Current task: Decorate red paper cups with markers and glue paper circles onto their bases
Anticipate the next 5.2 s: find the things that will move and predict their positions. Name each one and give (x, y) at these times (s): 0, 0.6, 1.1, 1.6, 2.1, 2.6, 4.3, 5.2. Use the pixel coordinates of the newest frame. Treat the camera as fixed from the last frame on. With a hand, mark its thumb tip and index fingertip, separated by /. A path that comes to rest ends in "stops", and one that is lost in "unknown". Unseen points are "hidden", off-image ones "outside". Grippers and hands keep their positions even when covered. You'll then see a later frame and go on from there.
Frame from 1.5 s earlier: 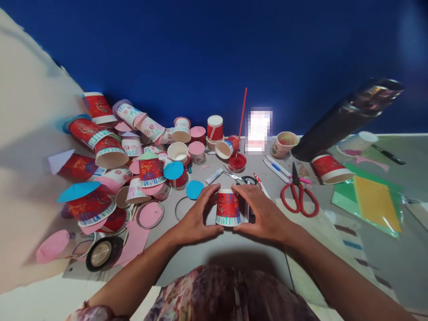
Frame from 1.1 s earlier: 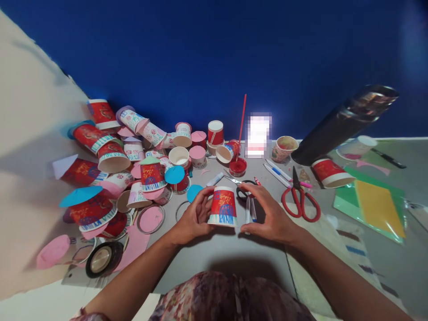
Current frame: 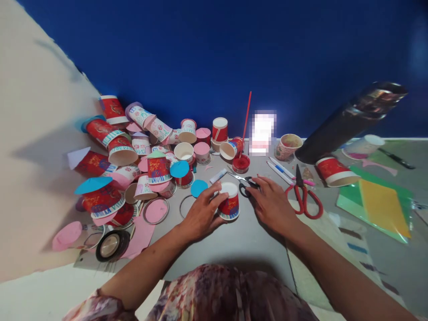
red paper cup with blue-green rim markings: (229, 202) (231, 200) (231, 200) (231, 200) (231, 200) (231, 200) (221, 198) (215, 183)
white marker with blue end: hidden hidden (267, 190) (267, 190) (267, 190) (267, 190) (267, 190) (291, 210)
left hand: (227, 218)/(227, 195) (212, 203)/(214, 196) (189, 239)/(195, 237) (188, 224)/(192, 222) (205, 220)/(210, 220) (230, 219)/(237, 193) (227, 212)/(211, 182) (207, 209)/(199, 167)
right hand: (256, 200)/(246, 189) (254, 196)/(249, 188) (246, 218)/(253, 222) (271, 188)/(277, 197) (272, 205)/(271, 202) (272, 215)/(262, 213) (269, 206)/(269, 199) (287, 212)/(276, 203)

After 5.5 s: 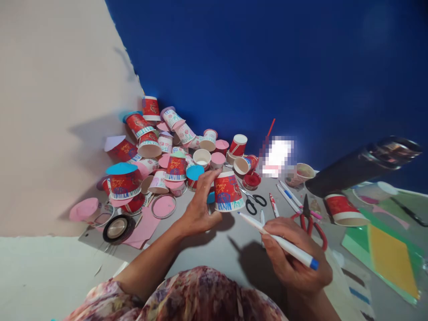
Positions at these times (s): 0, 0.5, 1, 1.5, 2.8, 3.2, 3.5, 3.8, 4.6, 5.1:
red paper cup with blue-green rim markings: (227, 192) (231, 196) (233, 198) stops
white marker with blue end: (278, 240) (271, 238) (278, 238) (284, 236) (296, 232) (290, 227) (290, 225) (283, 215) (283, 233) (266, 236)
left hand: (217, 210)/(222, 172) (219, 214)/(227, 177) (221, 216)/(230, 180) (222, 219)/(228, 182) (229, 220)/(228, 184) (234, 221)/(227, 183) (235, 219)/(226, 183) (237, 222)/(224, 179) (226, 216)/(228, 179) (224, 216)/(233, 185)
right hand: (265, 234)/(263, 232) (259, 232)/(256, 231) (264, 230)/(263, 232) (271, 230)/(271, 233) (285, 223)/(282, 230) (287, 220)/(283, 227) (287, 218)/(282, 223) (267, 220)/(274, 209) (269, 229)/(267, 222) (257, 232)/(253, 231)

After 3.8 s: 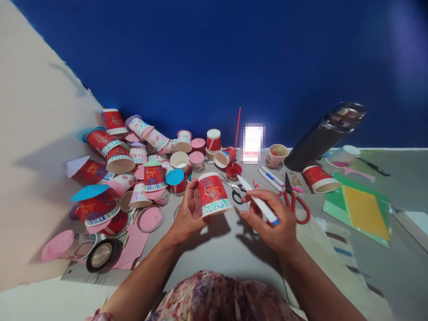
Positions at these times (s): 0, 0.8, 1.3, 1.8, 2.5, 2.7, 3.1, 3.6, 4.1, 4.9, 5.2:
red paper cup with blue-green rim markings: (213, 195) (211, 197) (212, 198) (213, 200) (216, 199) (216, 198) (217, 199) (217, 199) (218, 198) (216, 197) (221, 200)
white marker with blue end: (258, 201) (259, 219) (245, 226) (254, 221) (260, 219) (255, 217) (264, 217) (263, 215) (271, 212) (264, 207) (252, 212)
left hand: (217, 219)/(201, 179) (211, 215)/(203, 179) (209, 215)/(208, 183) (209, 216)/(208, 183) (214, 217)/(208, 186) (213, 217)/(207, 186) (215, 217)/(207, 186) (216, 218)/(205, 186) (219, 218)/(205, 186) (219, 219)/(202, 187) (222, 226)/(206, 186)
right hand: (244, 209)/(248, 198) (247, 218)/(242, 212) (237, 224)/(231, 224) (244, 218)/(238, 220) (249, 215)/(243, 217) (248, 215)/(242, 218) (253, 213)/(247, 215) (256, 210)/(250, 215) (261, 207)/(255, 212) (250, 205)/(249, 197) (242, 209)/(240, 207)

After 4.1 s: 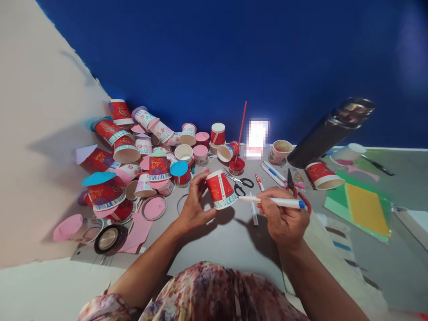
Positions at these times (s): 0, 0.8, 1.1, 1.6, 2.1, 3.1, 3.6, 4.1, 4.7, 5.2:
red paper cup with blue-green rim markings: (221, 189) (218, 187) (224, 190) (222, 200) (216, 187) (218, 189) (220, 189) stops
white marker with blue end: (272, 202) (265, 197) (254, 201) (242, 204) (263, 206) (261, 209) (262, 208) (264, 206) (267, 206) (274, 205)
left hand: (221, 208)/(208, 177) (221, 208)/(206, 177) (224, 214)/(209, 177) (223, 214)/(216, 181) (220, 205)/(209, 174) (219, 204)/(210, 174) stops
right hand: (262, 197)/(256, 201) (252, 195)/(251, 187) (244, 199)/(242, 196) (237, 204)/(231, 201) (251, 205)/(246, 200) (248, 206)/(243, 206) (250, 204)/(245, 206) (252, 202)/(247, 206) (255, 202)/(251, 206) (261, 199)/(256, 203)

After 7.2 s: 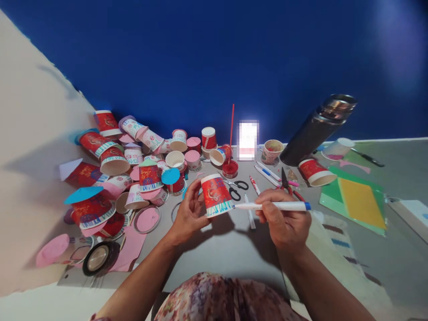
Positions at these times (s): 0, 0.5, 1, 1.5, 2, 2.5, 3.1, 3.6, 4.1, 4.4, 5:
red paper cup with blue-green rim markings: (216, 195) (216, 196) (215, 196) (208, 196) (223, 201) (226, 208) (220, 203) (220, 209) (220, 209) (221, 208) (234, 196)
white marker with blue end: (273, 206) (270, 205) (275, 202) (276, 202) (252, 180) (256, 173) (265, 190) stops
left hand: (218, 218)/(203, 179) (219, 217)/(203, 180) (217, 217)/(200, 180) (208, 220)/(203, 180) (218, 216)/(212, 187) (223, 216)/(222, 193) (220, 213)/(221, 193) (185, 193)/(188, 183) (196, 190)/(201, 187) (208, 190)/(207, 187) (206, 190)/(207, 184)
right hand: (262, 201)/(255, 206) (261, 199)/(255, 208) (263, 196)/(257, 205) (260, 197)/(255, 195) (245, 185)/(244, 171) (256, 190)/(252, 183) (270, 183)/(266, 184) (265, 188)/(262, 189) (222, 206)/(222, 189) (223, 205)/(224, 192) (245, 183)/(240, 184)

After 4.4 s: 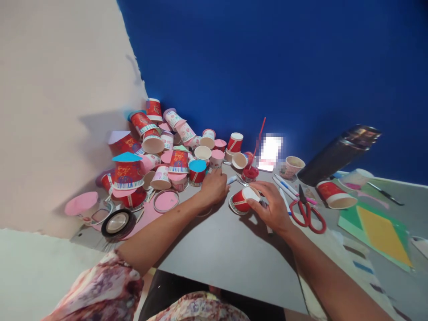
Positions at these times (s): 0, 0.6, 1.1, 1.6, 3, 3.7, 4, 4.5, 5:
red paper cup with blue-green rim markings: (243, 201) (255, 194) (257, 197) (249, 199) (243, 208) (230, 206) stops
blue paper circle: (208, 186) (208, 186) (208, 186) (208, 186) hidden (215, 175) (217, 177) stops
left hand: (227, 186)/(227, 184) (225, 186)/(226, 181) (239, 202)/(253, 177) (225, 187)/(231, 177) (216, 192)/(224, 180) (219, 173)/(221, 172) (222, 176)/(222, 173) (221, 180)/(220, 174) (224, 179)/(220, 173)
right hand: (246, 197)/(247, 187) (271, 181)/(263, 184) (269, 182)/(265, 186) (257, 194)/(258, 187) (248, 200)/(247, 193) (266, 183)/(266, 186) (273, 190)/(276, 197) (316, 185)/(315, 191) (320, 186)/(319, 190)

